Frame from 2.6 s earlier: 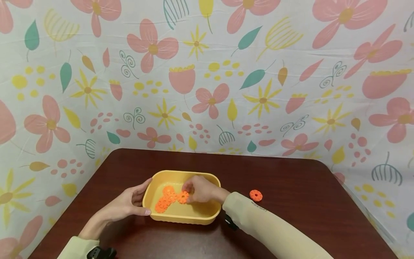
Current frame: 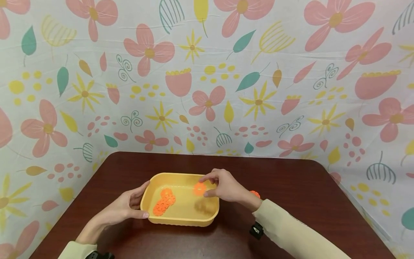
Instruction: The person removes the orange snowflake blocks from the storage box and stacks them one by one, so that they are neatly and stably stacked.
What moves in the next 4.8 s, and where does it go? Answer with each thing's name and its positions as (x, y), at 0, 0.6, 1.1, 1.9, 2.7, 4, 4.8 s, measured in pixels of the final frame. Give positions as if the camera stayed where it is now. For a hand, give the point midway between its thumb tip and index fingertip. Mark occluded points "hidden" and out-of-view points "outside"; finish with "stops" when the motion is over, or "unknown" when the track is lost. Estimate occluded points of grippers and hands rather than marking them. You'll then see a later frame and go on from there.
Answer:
orange snowflake block: (200, 189) (220, 187) (234, 189) (254, 193) stops
right hand: (207, 189) (228, 188) (242, 190) (262, 194) (263, 196) (263, 196) (251, 193)

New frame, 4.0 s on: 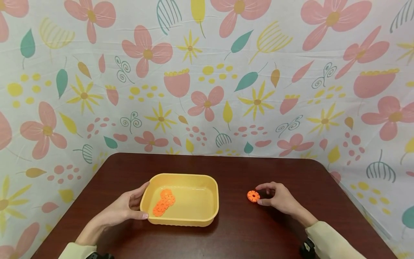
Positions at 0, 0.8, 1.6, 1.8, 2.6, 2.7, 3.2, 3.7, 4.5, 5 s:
orange snowflake block: (169, 200) (169, 200) (169, 200) (169, 200) (169, 200) (169, 200) (169, 200) (170, 202) (171, 209) (179, 204)
right hand: (263, 196) (250, 193) (213, 191) (204, 192) (181, 201) (180, 200) (178, 202) (177, 202) (180, 209) (187, 204)

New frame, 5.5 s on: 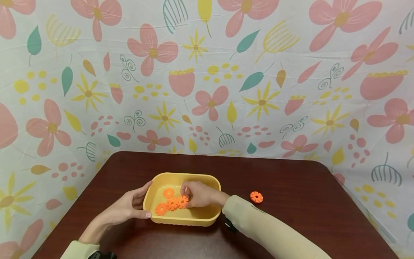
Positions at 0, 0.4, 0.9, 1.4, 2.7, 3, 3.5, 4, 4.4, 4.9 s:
orange snowflake block: (183, 201) (182, 202) (181, 203) (181, 203) (196, 193) (203, 192) (218, 190) (232, 191) (245, 190) (256, 192)
right hand: (191, 202) (190, 204) (189, 203) (189, 203) (204, 194) (211, 191) (227, 191) (240, 193) (254, 192) (264, 192)

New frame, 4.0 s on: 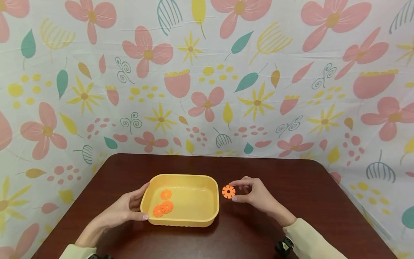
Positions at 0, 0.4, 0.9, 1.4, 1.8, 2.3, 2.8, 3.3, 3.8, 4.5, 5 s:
orange snowflake block: (228, 191) (242, 190) (252, 191) (255, 194) stops
right hand: (237, 192) (251, 191) (261, 191) (264, 194) (264, 196) (263, 197) (263, 197) (264, 197) (260, 193) (236, 190) (209, 190)

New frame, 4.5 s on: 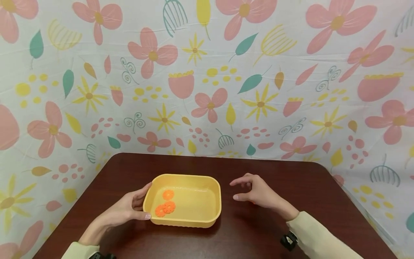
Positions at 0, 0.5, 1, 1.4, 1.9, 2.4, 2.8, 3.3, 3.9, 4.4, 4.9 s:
orange snowflake block: (169, 207) (169, 207) (169, 207) (169, 207) (169, 207) (169, 207) (170, 209) (178, 208) stops
right hand: (238, 192) (211, 191) (188, 202) (179, 206) (176, 209) (177, 208) (177, 209) (186, 209) (187, 208) stops

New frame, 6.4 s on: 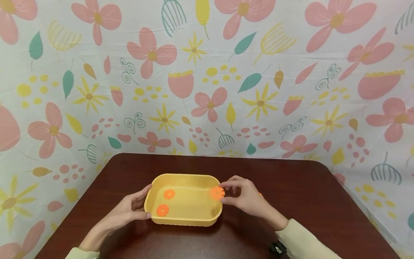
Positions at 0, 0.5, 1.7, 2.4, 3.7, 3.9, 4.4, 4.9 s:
orange snowflake block: (217, 194) (248, 193) (258, 196) stops
right hand: (226, 194) (256, 195) (266, 196) (266, 198) (254, 206) (246, 206) (216, 203) (188, 202)

